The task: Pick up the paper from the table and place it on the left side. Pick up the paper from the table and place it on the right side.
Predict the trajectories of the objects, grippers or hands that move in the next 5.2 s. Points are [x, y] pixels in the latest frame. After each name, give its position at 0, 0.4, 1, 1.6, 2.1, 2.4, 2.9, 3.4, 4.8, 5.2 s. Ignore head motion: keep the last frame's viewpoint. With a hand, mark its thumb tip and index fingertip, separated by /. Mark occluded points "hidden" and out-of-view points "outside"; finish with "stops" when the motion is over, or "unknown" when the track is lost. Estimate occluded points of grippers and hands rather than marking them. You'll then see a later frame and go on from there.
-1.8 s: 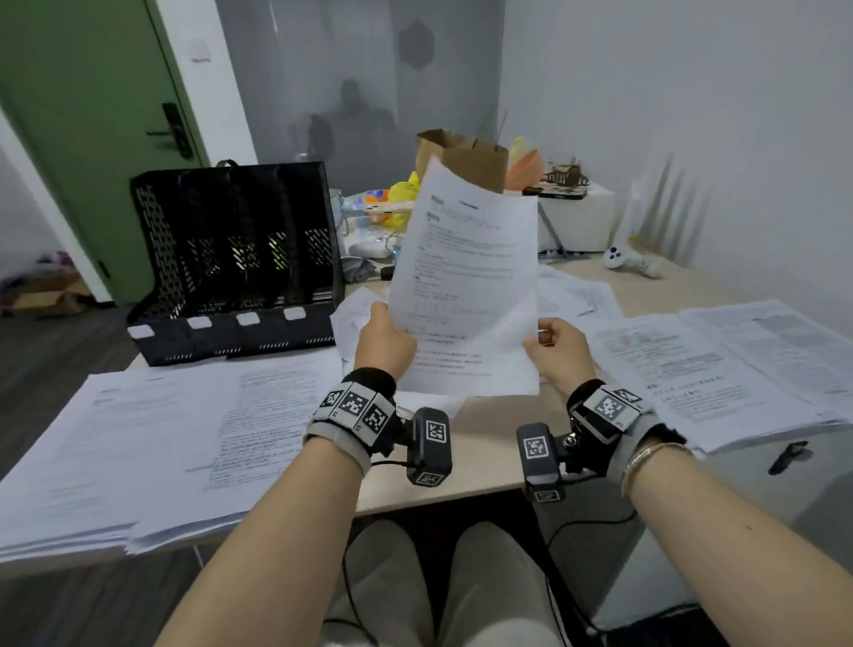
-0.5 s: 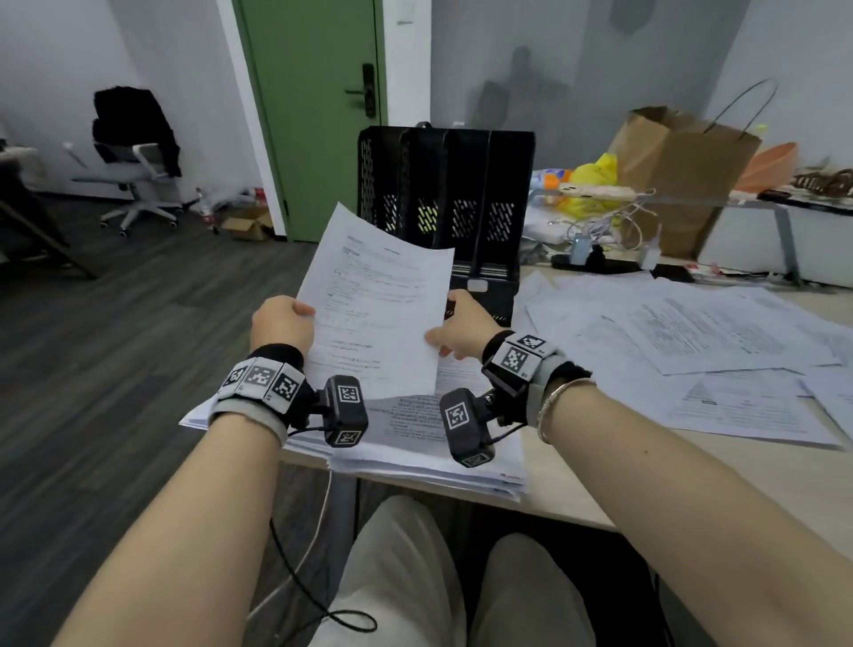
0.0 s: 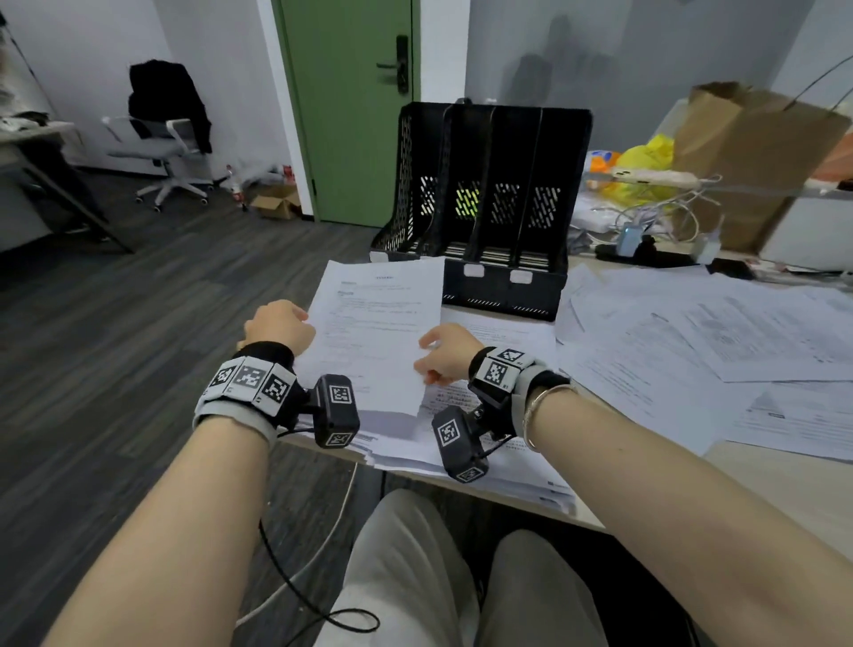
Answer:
printed sheet with small heading: [373, 334] [363, 343] [323, 351] stops
printed sheet with small heading: [653, 374] [653, 374] [653, 374] [653, 374] [676, 374] [696, 385] [628, 233] [713, 264] [688, 277] [545, 257]
left hand: [305, 332]/[308, 321] [373, 370]/[344, 354] [484, 340]/[465, 323] [614, 361]/[591, 334] [633, 368]/[595, 342] [633, 377]/[607, 358] [553, 282]/[545, 269] [621, 313]/[618, 319] [587, 336]/[598, 300] [457, 325]/[464, 288]
right hand: [419, 370]/[422, 348] [406, 382]/[411, 356] [501, 339]/[499, 327] [704, 402]/[698, 389] [733, 433]/[736, 420] [743, 433]/[746, 413] [683, 388]/[693, 362] [743, 366]/[761, 361] [751, 366]/[772, 328] [621, 321]/[612, 287]

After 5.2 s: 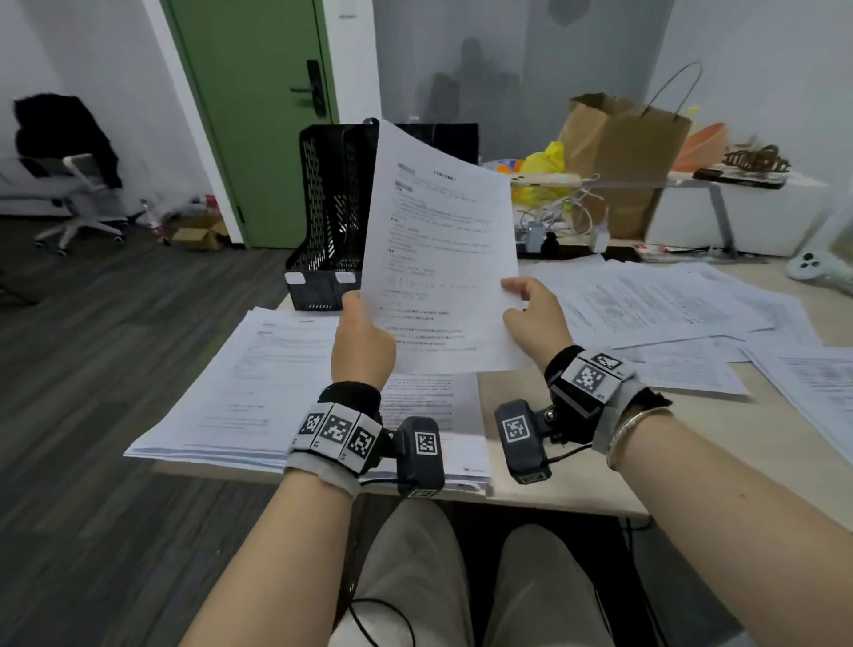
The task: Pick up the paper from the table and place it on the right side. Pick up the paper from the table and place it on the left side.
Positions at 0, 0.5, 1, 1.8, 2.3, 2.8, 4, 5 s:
printed sheet with small heading: [440, 260] [315, 326] [278, 376] [262, 380] stops
printed sheet with bold lines: hidden hidden hidden [538, 314] [538, 314] [532, 313] [580, 351] [545, 291]
left hand: [365, 334]/[368, 297] [227, 371]/[224, 355] [180, 393]/[176, 371] [377, 361]/[361, 346] [502, 382]/[484, 349] [510, 397]/[482, 352] [516, 346]/[517, 345] [487, 339]/[480, 304]
right hand: [513, 311]/[503, 281] [382, 345]/[371, 339] [335, 383]/[341, 361] [426, 338]/[424, 338] [543, 359]/[538, 352] [541, 356]/[550, 338] [636, 404]/[628, 397] [638, 383]/[610, 363]

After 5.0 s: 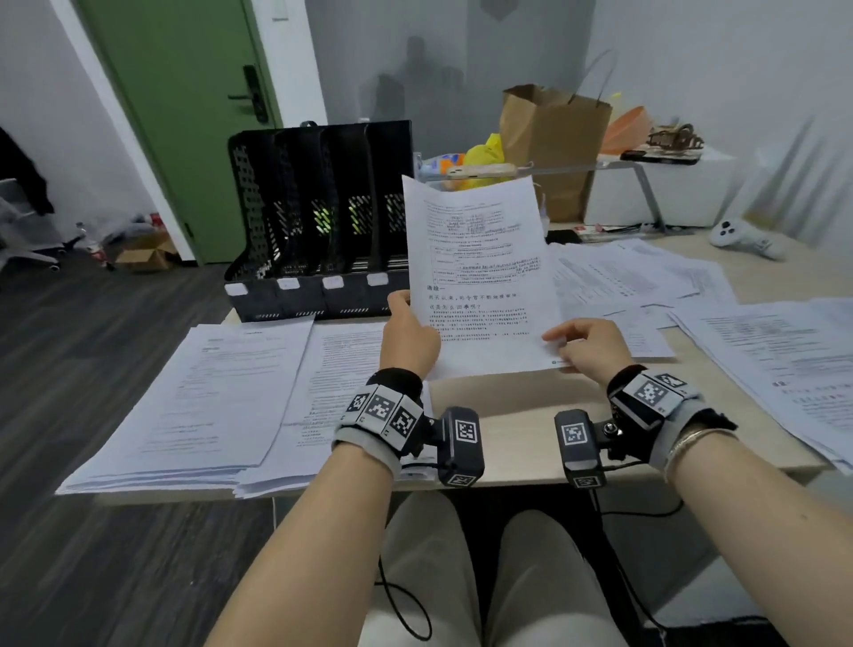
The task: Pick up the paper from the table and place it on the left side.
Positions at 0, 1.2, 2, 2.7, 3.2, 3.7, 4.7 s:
printed sheet with bold lines: [480, 277] [827, 202] outside [819, 366] [826, 359] stops
left hand: [425, 330]/[417, 297] [752, 281]/[770, 244] outside/[847, 351] [840, 452]/[798, 404] [770, 375]/[735, 356] [569, 324]/[551, 320] [536, 356]/[501, 321]
right hand: [573, 356]/[545, 340] [834, 319]/[829, 293] outside outside [845, 355]/[829, 348] [614, 330]/[608, 329] [555, 332]/[546, 325]

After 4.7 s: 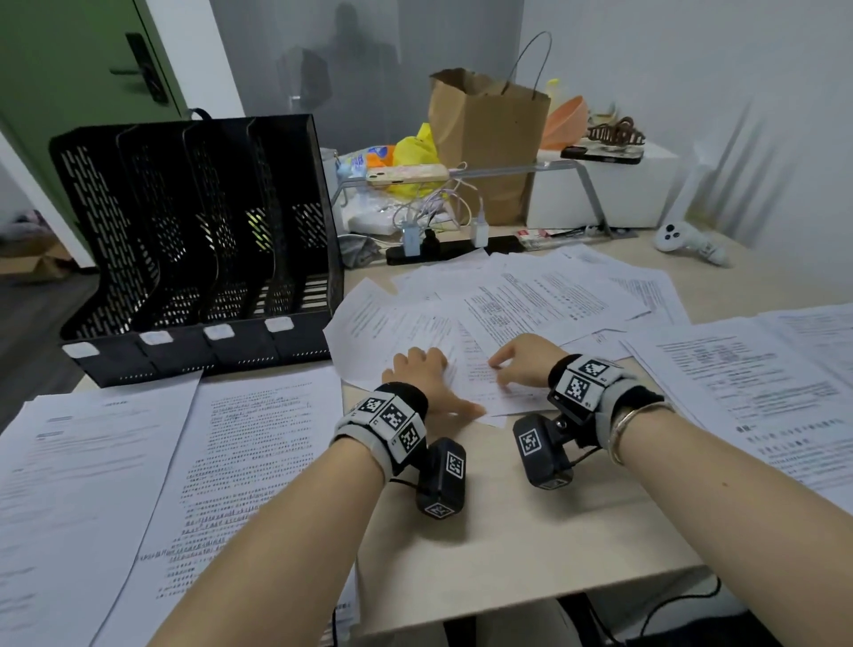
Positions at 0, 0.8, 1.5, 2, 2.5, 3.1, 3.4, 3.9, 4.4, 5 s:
printed sheet with bold lines: [540, 302] [526, 314] [508, 299] [498, 308] [578, 288] [554, 355] [483, 355] [487, 326] [708, 308] outside
left hand: [481, 411]/[440, 362] [477, 305]/[431, 297] [407, 322]/[452, 304] [365, 247]/[417, 258] [400, 239]/[372, 230] [475, 392]/[486, 333] [388, 388]/[394, 342] [412, 351]/[406, 322] [602, 350]/[578, 285] [760, 370]/[722, 337]
right hand: [501, 378]/[491, 365] [576, 365]/[571, 357] [555, 345]/[548, 328] [577, 257]/[580, 279] [699, 268]/[688, 283] [619, 348]/[621, 339] [566, 361]/[565, 353] [579, 391]/[580, 353] [732, 425]/[715, 390] outside

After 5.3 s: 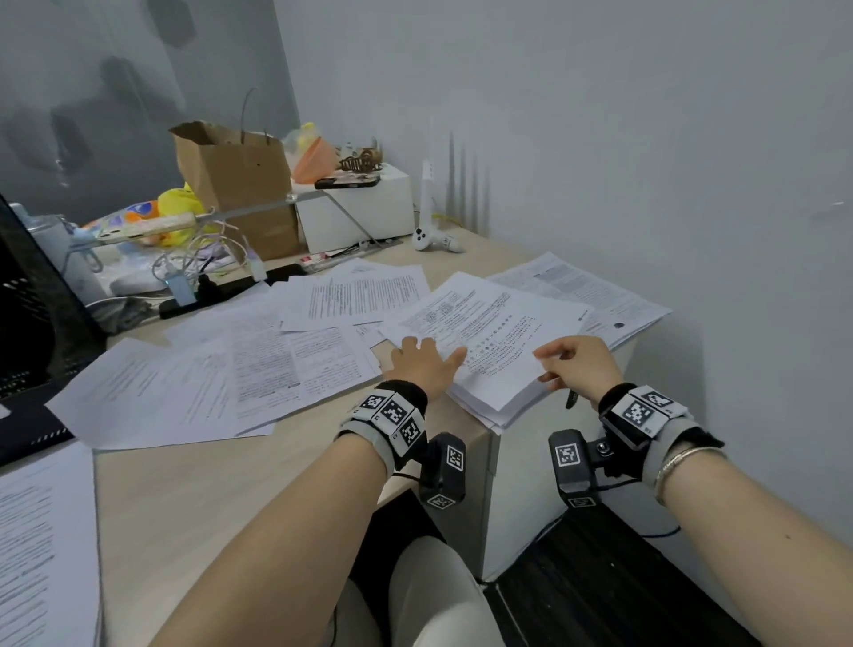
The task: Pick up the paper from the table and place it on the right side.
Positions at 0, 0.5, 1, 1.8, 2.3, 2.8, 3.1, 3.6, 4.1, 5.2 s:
printed sheet with bold lines: [482, 334] [466, 349] [451, 361] stops
two-column printed sheet with round logo: [273, 374] [273, 374] [273, 374] [271, 373] [241, 358] [116, 341] [76, 307] [169, 276] [242, 241] [418, 226]
left hand: [462, 349]/[431, 341] [481, 403]/[454, 373] [323, 387]/[299, 366] [235, 405]/[212, 397] [194, 395]/[181, 397] outside outside outside [146, 319]/[111, 297] [390, 285]/[379, 236]
right hand: [546, 362]/[536, 358] [532, 353]/[537, 352] [396, 358]/[390, 353] [327, 399]/[330, 396] [310, 404]/[320, 404] [252, 372]/[255, 367] [228, 338]/[231, 320] [242, 299]/[250, 306] [295, 276]/[295, 267] [461, 326]/[455, 298]

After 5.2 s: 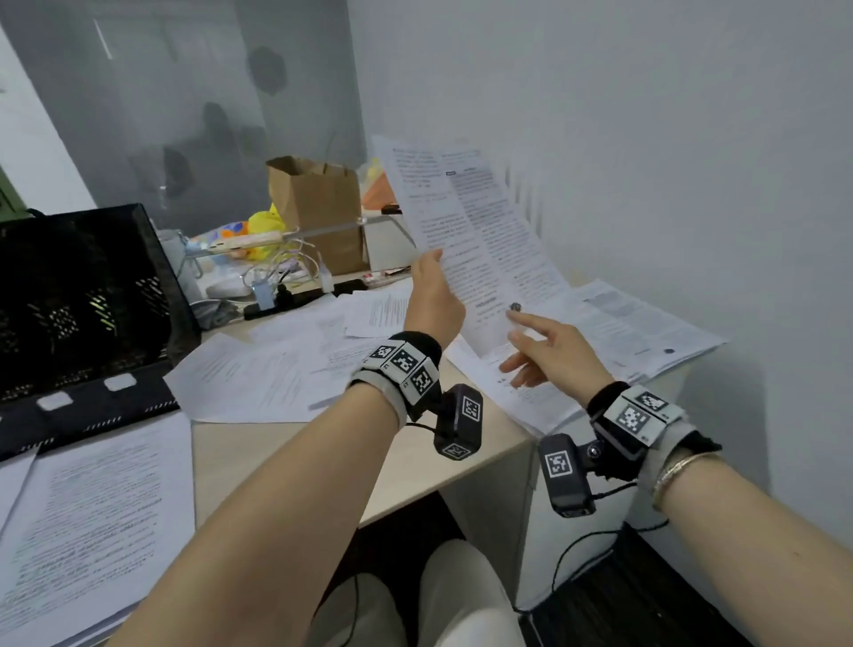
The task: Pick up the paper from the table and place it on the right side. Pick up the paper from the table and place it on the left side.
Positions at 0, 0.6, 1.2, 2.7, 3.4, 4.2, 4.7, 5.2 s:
two-column printed sheet with round logo: [473, 247] [563, 269] [615, 323] stops
sheet with dense paragraphs: [336, 370] [336, 370] [336, 370] [336, 370] [330, 363] [351, 369] [325, 386] [335, 385]
sheet with block of text: [380, 312] [380, 312] [380, 312] [380, 312] [380, 312] [375, 317] [339, 334] [374, 333]
left hand: [448, 293]/[442, 251] [566, 316]/[548, 264] [576, 396]/[545, 354] [337, 359]/[321, 345] [332, 382]/[311, 357] [333, 379]/[301, 352] [261, 373]/[272, 375] [294, 398]/[274, 400]
right hand: [510, 332]/[506, 308] [607, 337]/[603, 328] [655, 354]/[647, 349] [411, 316]/[408, 318] [337, 361]/[334, 343] [357, 358]/[357, 356] [366, 371]/[359, 364] [387, 374]/[393, 379]

